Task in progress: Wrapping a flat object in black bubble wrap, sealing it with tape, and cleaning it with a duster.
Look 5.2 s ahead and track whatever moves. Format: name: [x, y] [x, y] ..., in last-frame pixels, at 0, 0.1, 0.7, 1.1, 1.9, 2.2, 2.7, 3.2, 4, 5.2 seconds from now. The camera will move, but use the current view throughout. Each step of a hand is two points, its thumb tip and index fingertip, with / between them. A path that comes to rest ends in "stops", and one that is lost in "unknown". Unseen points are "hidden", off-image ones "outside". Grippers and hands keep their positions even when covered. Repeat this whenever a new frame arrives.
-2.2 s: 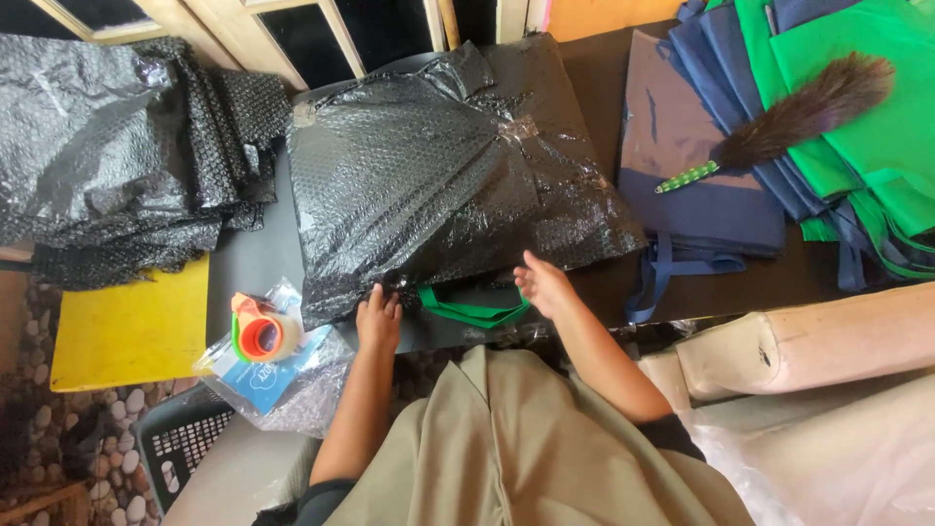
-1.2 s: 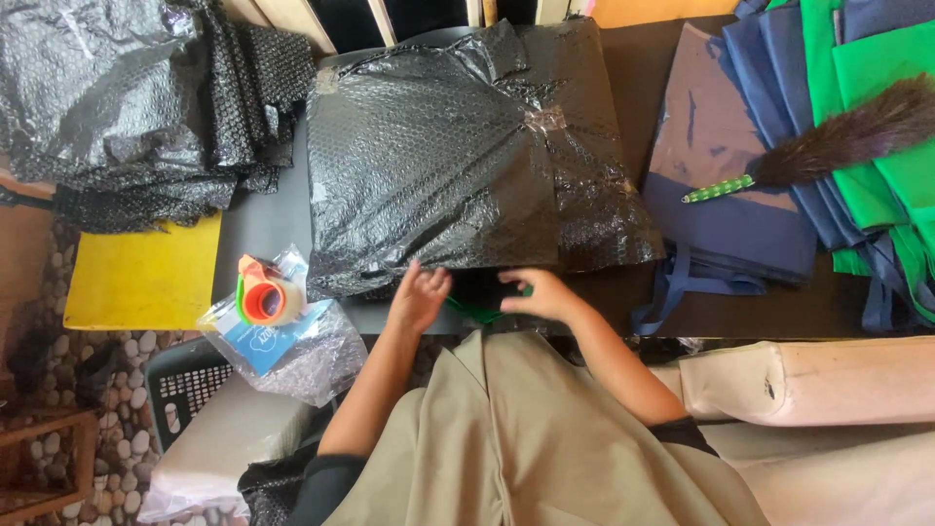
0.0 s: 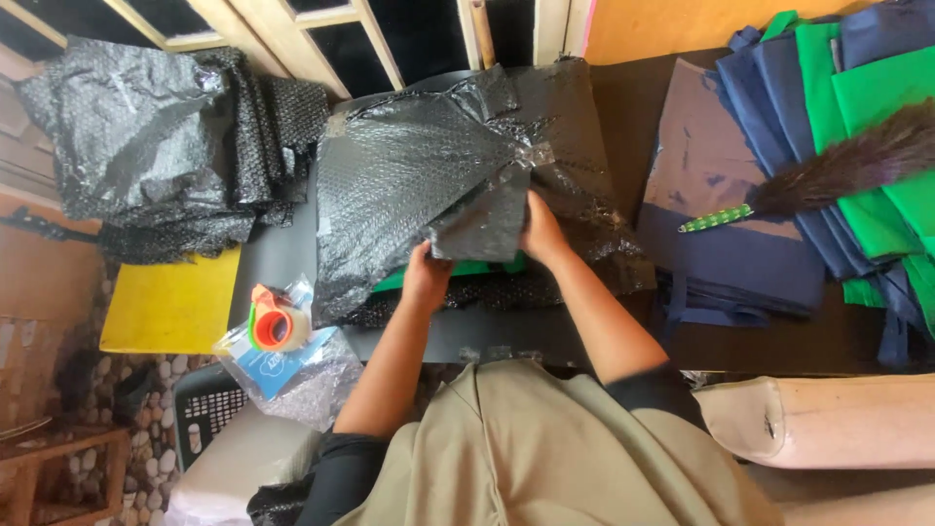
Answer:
left hand: [432, 241]/[449, 239] [425, 235]/[440, 231] [434, 241]/[440, 234] [474, 287]/[471, 307] [471, 282]/[484, 296] [467, 296]/[474, 296] [461, 288]/[472, 278] [468, 293]/[472, 285] [473, 291]/[482, 289] [462, 268]/[485, 264]
right hand: [498, 260]/[506, 214] [515, 272]/[526, 220] [559, 301]/[548, 296] [510, 309]/[525, 304] [529, 269]/[538, 270] [537, 273]/[551, 273] [489, 302]/[485, 291] [498, 285]/[507, 289] [496, 260]/[500, 267] [571, 371]/[574, 368]

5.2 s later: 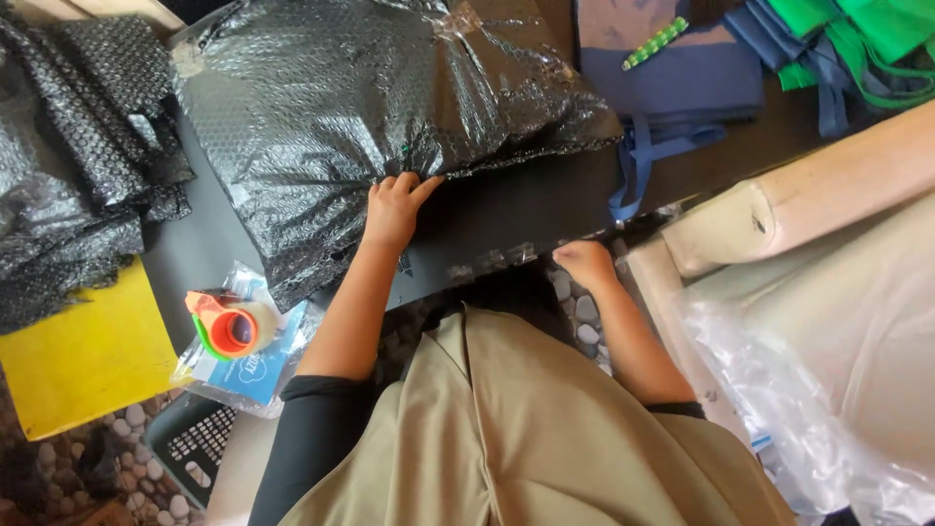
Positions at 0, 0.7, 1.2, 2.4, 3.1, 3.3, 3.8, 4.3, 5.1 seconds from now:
black bubble-wrapped package: [377, 102] [379, 111] [380, 111] [384, 106] [395, 87] [396, 82] [403, 79] [388, 83] [376, 87]
piece of clear tape: [522, 253] [523, 252] [520, 261] [469, 236] [428, 183] [429, 181] [418, 173] hidden hidden
left hand: [412, 194]/[436, 179] [407, 196]/[436, 178] [408, 196]/[436, 176] [420, 189]/[419, 174] [428, 198]/[419, 172] [421, 181]/[413, 180] [419, 172]/[395, 171] [356, 296]/[354, 295] [295, 326]/[273, 326]
right hand: [555, 256]/[556, 252] [531, 261]/[539, 255] [524, 268]/[528, 267] [475, 243]/[495, 237] [433, 183]/[458, 186] [434, 188]/[464, 187] [437, 174]/[430, 174] [423, 168]/[415, 169] [447, 232]/[435, 231]

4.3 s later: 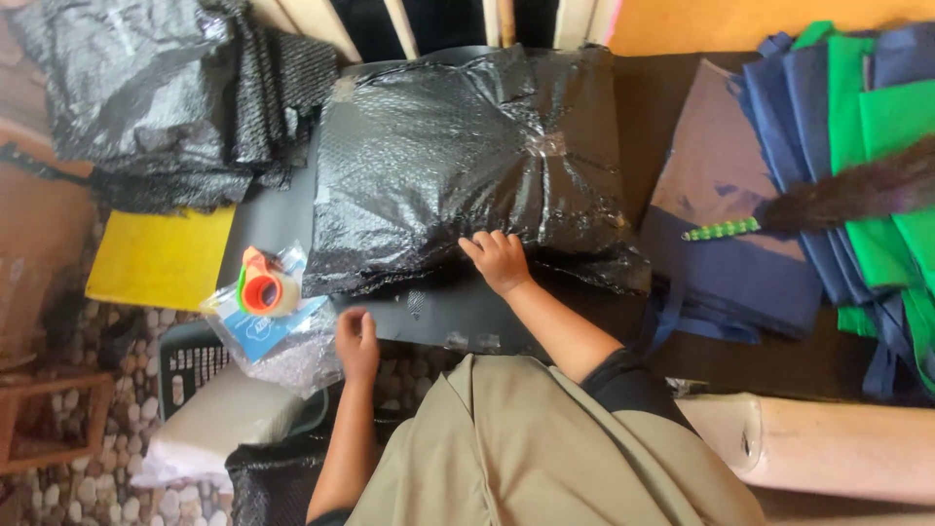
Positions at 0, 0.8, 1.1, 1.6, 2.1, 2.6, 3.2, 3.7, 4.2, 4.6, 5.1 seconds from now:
black bubble-wrapped package: [470, 168] [460, 167] [460, 169] [454, 173] [454, 170] [447, 165] [455, 167] [459, 171] stops
piece of clear tape: hidden [304, 310] [316, 289] [323, 284] [327, 276] [331, 267] hidden hidden hidden hidden hidden
piece of clear tape: hidden hidden hidden hidden hidden hidden hidden [487, 344] [488, 342] [484, 351] [484, 374]
left hand: [365, 315]/[363, 313] [307, 313]/[293, 304] [319, 284]/[308, 272] [337, 285]/[323, 280] [353, 280]/[351, 273] [340, 272]/[332, 269] [334, 253]/[324, 255] stops
right hand: [469, 242]/[462, 239] [459, 302]/[449, 296] [341, 311]/[326, 287] [352, 281]/[345, 276] [333, 280]/[337, 286] [337, 256]/[339, 262] [330, 229]/[338, 222] [544, 351]/[553, 347] [496, 347]/[500, 338] [492, 360]/[492, 358] [488, 387]/[490, 394]

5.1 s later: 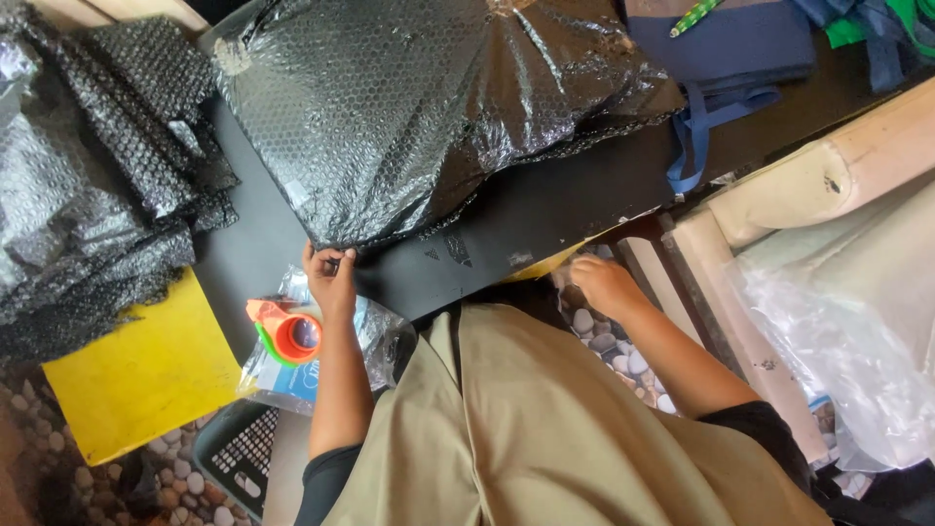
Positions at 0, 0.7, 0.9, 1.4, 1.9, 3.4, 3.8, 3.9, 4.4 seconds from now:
black bubble-wrapped package: [427, 85] [439, 80] [441, 81] [436, 81] [437, 79] [445, 63] [439, 75] [446, 70] [459, 84]
piece of clear tape: [562, 272] [469, 274] [436, 274] [342, 264] [350, 254] hidden hidden hidden hidden
left hand: [349, 252]/[337, 261] [349, 253]/[336, 261] [349, 254]/[336, 262] [353, 255]/[339, 261] [374, 262]/[339, 264] [392, 253]/[333, 236] [590, 192]/[585, 159] [613, 183]/[647, 140] [593, 185]/[601, 166]
right hand: [573, 280]/[578, 285] [544, 306]/[550, 306] [446, 275]/[451, 263] [349, 254]/[357, 260] [353, 251]/[359, 242] [594, 153]/[592, 145] [640, 118]/[655, 89] [633, 137]/[637, 115] [647, 162]/[644, 143]

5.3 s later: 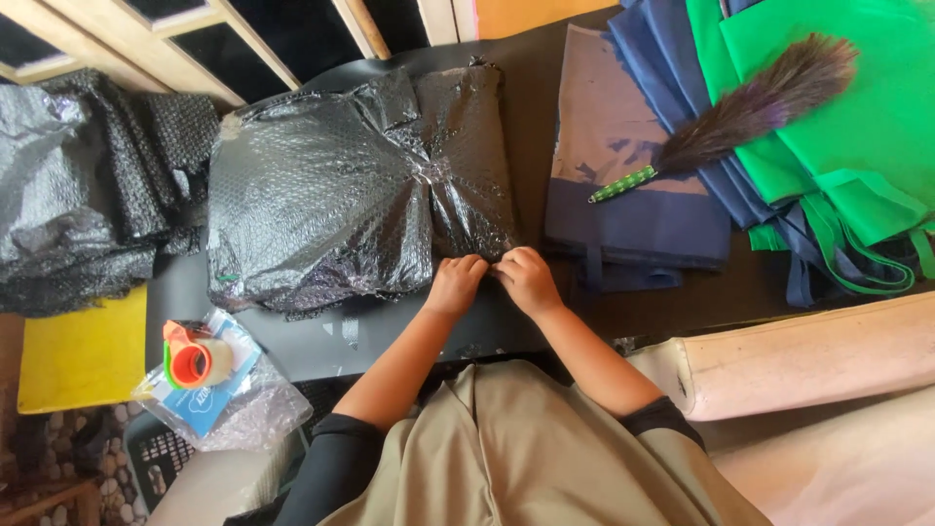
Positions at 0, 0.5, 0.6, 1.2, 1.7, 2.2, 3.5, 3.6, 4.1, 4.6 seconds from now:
piece of clear tape: hidden hidden hidden [399, 351] [396, 358] [394, 365] [479, 254] [476, 252] [480, 239] [490, 227]
left hand: [479, 270]/[482, 269] [470, 288]/[474, 276] [459, 286]/[473, 265] [449, 261]/[470, 251] [452, 265]/[475, 252] [450, 263]/[476, 252] [466, 283]/[471, 258] [469, 285]/[471, 259] [475, 264]/[476, 247] [483, 257]/[483, 236]
right hand: [495, 268]/[497, 269] [496, 259]/[514, 251] [495, 259]/[515, 249] [464, 315]/[467, 304] [403, 356]/[399, 349] [402, 371]/[403, 377] [482, 262]/[484, 247] [481, 252]/[484, 247] [481, 241]/[485, 238] [495, 237]/[496, 228]

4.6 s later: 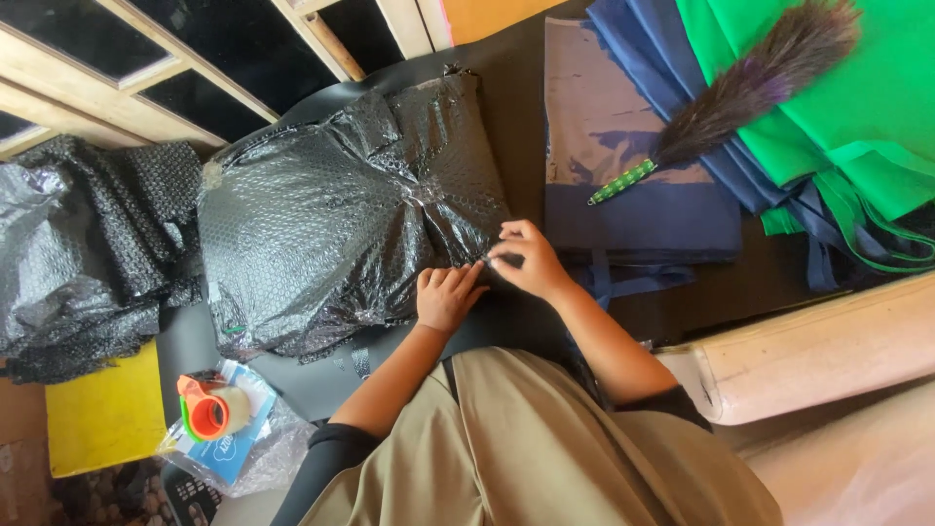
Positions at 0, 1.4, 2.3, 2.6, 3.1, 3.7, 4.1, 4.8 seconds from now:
black bubble-wrapped package: [351, 219] [326, 235] [341, 231] stops
feather duster with green handle: [738, 96] [326, 85] [278, 173] [231, 340] [280, 281] [329, 299] [312, 201] [416, 207]
left hand: [484, 284]/[481, 263] [227, 357]/[188, 349] [275, 345]/[229, 324] [268, 354]/[233, 325] [334, 362]/[315, 352] [321, 339]/[319, 339] [326, 340]/[318, 340] [313, 345]/[315, 338]
right hand: [493, 263]/[493, 254] [431, 244]/[433, 196] [356, 266]/[356, 248] [343, 334]/[337, 318] [418, 317]/[405, 299] [450, 293]/[441, 278] [437, 286]/[434, 258] [511, 299]/[510, 284]

